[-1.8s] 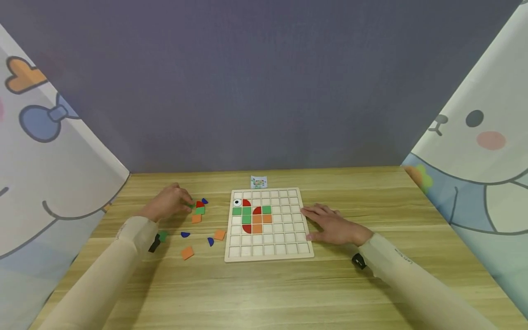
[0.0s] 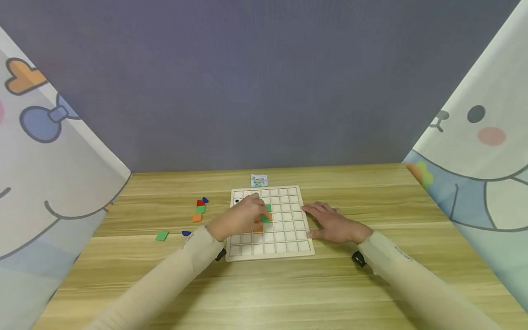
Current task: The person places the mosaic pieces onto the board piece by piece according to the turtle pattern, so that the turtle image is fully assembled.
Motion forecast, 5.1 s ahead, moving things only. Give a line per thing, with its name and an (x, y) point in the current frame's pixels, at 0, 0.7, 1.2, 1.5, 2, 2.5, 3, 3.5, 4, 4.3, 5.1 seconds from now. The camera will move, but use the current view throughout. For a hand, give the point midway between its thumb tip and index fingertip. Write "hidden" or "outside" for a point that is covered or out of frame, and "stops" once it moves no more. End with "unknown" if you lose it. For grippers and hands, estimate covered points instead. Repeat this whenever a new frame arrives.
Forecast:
orange square tile: (219, 235) (219, 235) (219, 235) (219, 235) (219, 235) (219, 235) (219, 235) (214, 238) (223, 224) (244, 208) (278, 207)
left hand: (264, 227) (269, 234) (264, 236) (262, 237) (244, 228) (211, 240) (213, 245) (211, 248) (221, 231) (243, 217) (279, 213)

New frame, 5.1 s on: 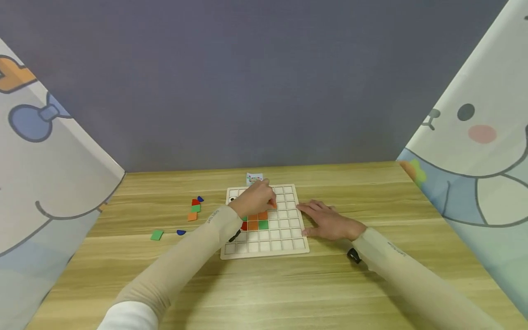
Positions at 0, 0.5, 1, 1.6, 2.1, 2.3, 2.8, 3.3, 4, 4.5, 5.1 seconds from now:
green square tile: (195, 209) (195, 209) (195, 209) (195, 209) (195, 209) (195, 209) (202, 215) (203, 216) (260, 214) (273, 215) (274, 216)
left hand: (274, 212) (274, 212) (253, 213) (196, 219) (190, 220) (191, 223) (201, 222) (200, 221) (257, 222) (272, 221) (270, 219)

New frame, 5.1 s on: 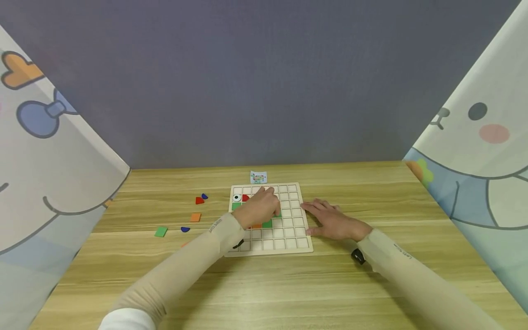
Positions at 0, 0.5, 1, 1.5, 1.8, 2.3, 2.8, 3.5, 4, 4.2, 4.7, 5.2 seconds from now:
orange square tile: (196, 217) (196, 217) (196, 217) (196, 217) (196, 217) (196, 217) (196, 217) (196, 220) (219, 212) (242, 216) (275, 223) (278, 223)
left hand: (274, 217) (271, 219) (269, 218) (248, 206) (217, 209) (171, 231) (183, 233) (194, 228) (217, 220) (240, 223) (275, 229) (278, 231)

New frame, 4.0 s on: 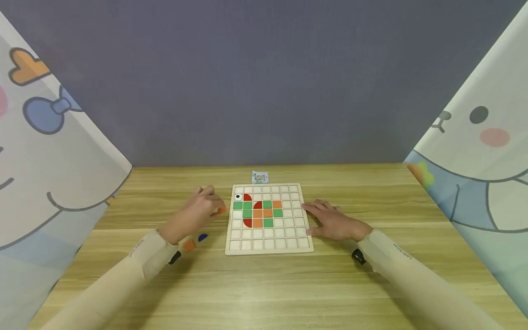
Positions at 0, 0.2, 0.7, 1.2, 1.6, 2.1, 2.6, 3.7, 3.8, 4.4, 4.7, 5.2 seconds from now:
orange square tile: (221, 211) (244, 214) (277, 222) stops
red quarter-circle tile: (201, 199) (201, 199) (201, 199) (201, 199) (201, 199) (201, 199) hidden (198, 201) (198, 202) (209, 199) (232, 200) (275, 207)
left hand: (219, 218) (242, 222) (276, 229) (279, 230) (278, 231) (272, 227) (222, 212) (194, 211) (195, 210) (207, 206) (230, 205) (274, 215)

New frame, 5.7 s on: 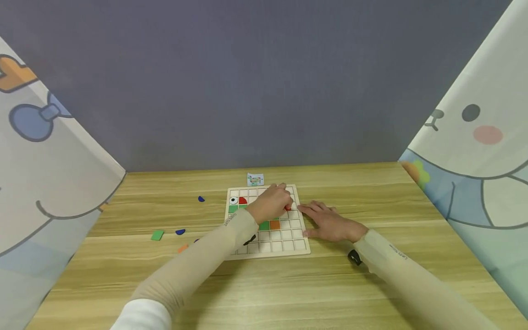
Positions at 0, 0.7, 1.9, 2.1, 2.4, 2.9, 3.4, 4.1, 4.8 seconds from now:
orange square tile: (182, 248) (182, 248) (182, 248) (182, 248) (182, 248) (182, 248) (182, 248) (183, 247) (202, 227)
left hand: (286, 213) (283, 210) (274, 218) (273, 219) (266, 209) (205, 220) (182, 252) (179, 256) (199, 236)

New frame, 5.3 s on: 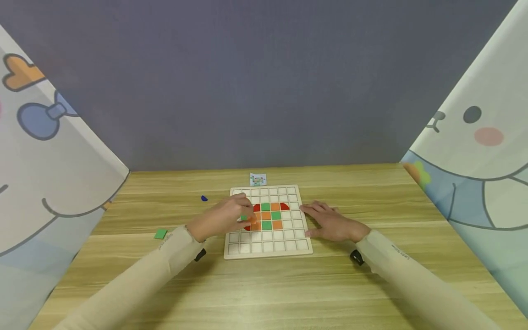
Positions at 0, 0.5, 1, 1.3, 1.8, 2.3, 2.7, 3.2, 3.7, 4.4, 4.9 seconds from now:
orange square tile: (252, 219) (283, 213) stops
green square tile: (160, 234) (160, 234) (160, 234) (160, 234) (160, 234) (160, 234) (160, 234) (160, 234) (161, 236) (166, 233) (217, 220)
left hand: (250, 228) (284, 222) (289, 220) (289, 221) (283, 222) (236, 214) (213, 222) (164, 233) (153, 244) (158, 242) (211, 227)

